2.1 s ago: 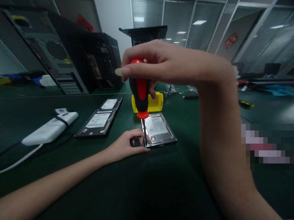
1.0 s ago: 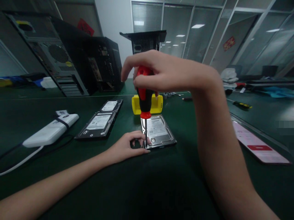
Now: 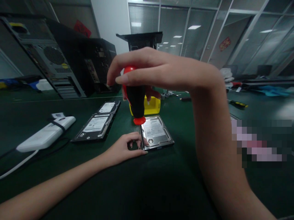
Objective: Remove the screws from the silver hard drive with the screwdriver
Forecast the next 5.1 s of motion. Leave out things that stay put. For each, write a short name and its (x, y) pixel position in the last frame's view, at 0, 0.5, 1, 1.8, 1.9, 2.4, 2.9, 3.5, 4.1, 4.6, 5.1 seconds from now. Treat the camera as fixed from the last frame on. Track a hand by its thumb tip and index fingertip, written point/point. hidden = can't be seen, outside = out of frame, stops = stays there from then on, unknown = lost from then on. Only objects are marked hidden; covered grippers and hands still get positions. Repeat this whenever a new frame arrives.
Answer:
red and black screwdriver: (138, 108) (140, 108) (141, 108) (139, 108) (139, 109) (142, 107) (139, 106) (151, 86) (140, 97) stops
right hand: (119, 80)/(109, 87) (118, 89)/(117, 92) (115, 85)/(120, 92) (111, 71)/(122, 92) (112, 78)/(123, 94) (113, 89)/(131, 95) (117, 93)/(128, 95) (139, 61)/(148, 68) (135, 95)/(136, 89) stops

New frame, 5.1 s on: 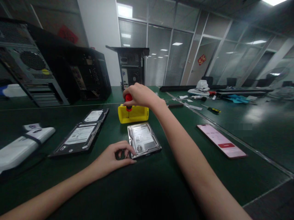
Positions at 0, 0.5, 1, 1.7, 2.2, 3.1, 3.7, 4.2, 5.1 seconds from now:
red and black screwdriver: (129, 106) (130, 104) (142, 98) (148, 101) (148, 102) (152, 101) (166, 85) (174, 83) (170, 95)
left hand: (136, 161)/(134, 157) (134, 153)/(134, 146) (125, 122)/(125, 117) (127, 122)/(127, 119) (127, 122)/(127, 118) (128, 119)/(128, 119) (146, 115)/(144, 122) (154, 122)/(152, 121) (159, 134)/(154, 133)
right hand: (125, 105)/(125, 99) (126, 102)/(127, 97) (139, 95)/(142, 92) (144, 96)/(147, 95) (143, 97)/(147, 96) (148, 97)/(151, 94) (168, 65)/(167, 68) (175, 57)/(175, 64) (167, 78)/(168, 79)

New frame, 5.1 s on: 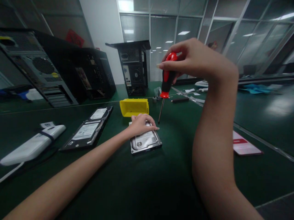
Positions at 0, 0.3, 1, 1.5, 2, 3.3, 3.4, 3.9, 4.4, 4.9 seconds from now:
left hand: (159, 129)/(155, 128) (157, 129)/(154, 128) (153, 127)/(152, 128) (153, 127)/(153, 128) (154, 128)/(153, 128) (162, 129)/(160, 127) (161, 128)/(160, 128) (163, 128)/(161, 126) (160, 124)/(159, 125) (154, 127)/(153, 128)
right hand: (161, 69)/(163, 69) (159, 70)/(163, 70) (159, 71)/(162, 72) (159, 74)/(162, 74) (159, 74)/(162, 74) (165, 72)/(169, 74) (164, 73)/(169, 75) (164, 75)/(168, 75) (164, 77)/(168, 76) (158, 79)/(163, 79)

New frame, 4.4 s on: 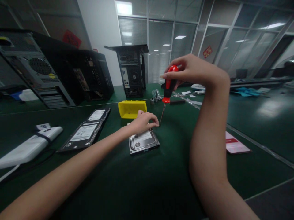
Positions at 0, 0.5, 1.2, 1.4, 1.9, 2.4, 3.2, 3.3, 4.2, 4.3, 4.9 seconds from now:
left hand: (158, 125)/(157, 126) (152, 128)/(151, 129) (154, 129)/(152, 129) (154, 129)/(152, 129) (157, 128)/(155, 129) (156, 134)/(153, 129) (154, 135)/(154, 130) (155, 136)/(156, 130) (157, 128)/(155, 127) (156, 125)/(154, 126) (154, 127)/(152, 131)
right hand: (161, 81)/(165, 80) (156, 83)/(161, 82) (156, 85)/(160, 83) (155, 85)/(160, 83) (156, 85)/(160, 85) (156, 85)/(160, 83) (157, 86)/(160, 84) (157, 85)/(160, 83) (159, 82)/(162, 82) (160, 80)/(162, 80) (158, 82)/(162, 82)

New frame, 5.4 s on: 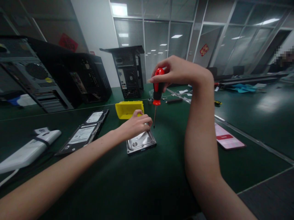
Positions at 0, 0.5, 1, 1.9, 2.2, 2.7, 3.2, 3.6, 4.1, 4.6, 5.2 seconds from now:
red and black screwdriver: (157, 96) (156, 97) (156, 97) (150, 98) (149, 98) (148, 99) stops
left hand: (149, 128)/(149, 132) (149, 130)/(150, 132) (148, 131)/(152, 131) (148, 130)/(150, 123) (148, 130)/(150, 123) (147, 130)/(151, 126) stops
right hand: (148, 84)/(153, 83) (147, 85)/(152, 84) (146, 86)/(151, 84) (141, 87)/(146, 86) (140, 88)/(145, 88) (139, 90)/(145, 88) (138, 90)/(144, 88) (139, 90)/(145, 88) (139, 90)/(145, 89) (137, 92)/(146, 87) (140, 79)/(140, 88)

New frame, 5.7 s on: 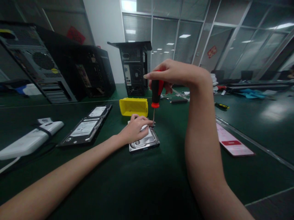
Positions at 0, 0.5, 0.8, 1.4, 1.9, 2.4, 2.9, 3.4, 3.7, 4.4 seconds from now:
left hand: (149, 127)/(155, 125) (153, 130)/(156, 116) (157, 129)/(159, 116) (155, 127)/(156, 115) (155, 128)/(156, 115) (155, 128)/(156, 115) (155, 128)/(157, 115) (155, 128)/(157, 116) (156, 128)/(157, 119) (159, 134)/(160, 122)
right hand: (146, 78)/(152, 88) (143, 78)/(155, 87) (145, 84)/(149, 84) (144, 85)/(148, 84) (142, 86)/(146, 84) (142, 86)/(146, 84) (141, 86)/(146, 83) (140, 87)/(145, 84) (139, 87)/(145, 85) (140, 81)/(147, 83)

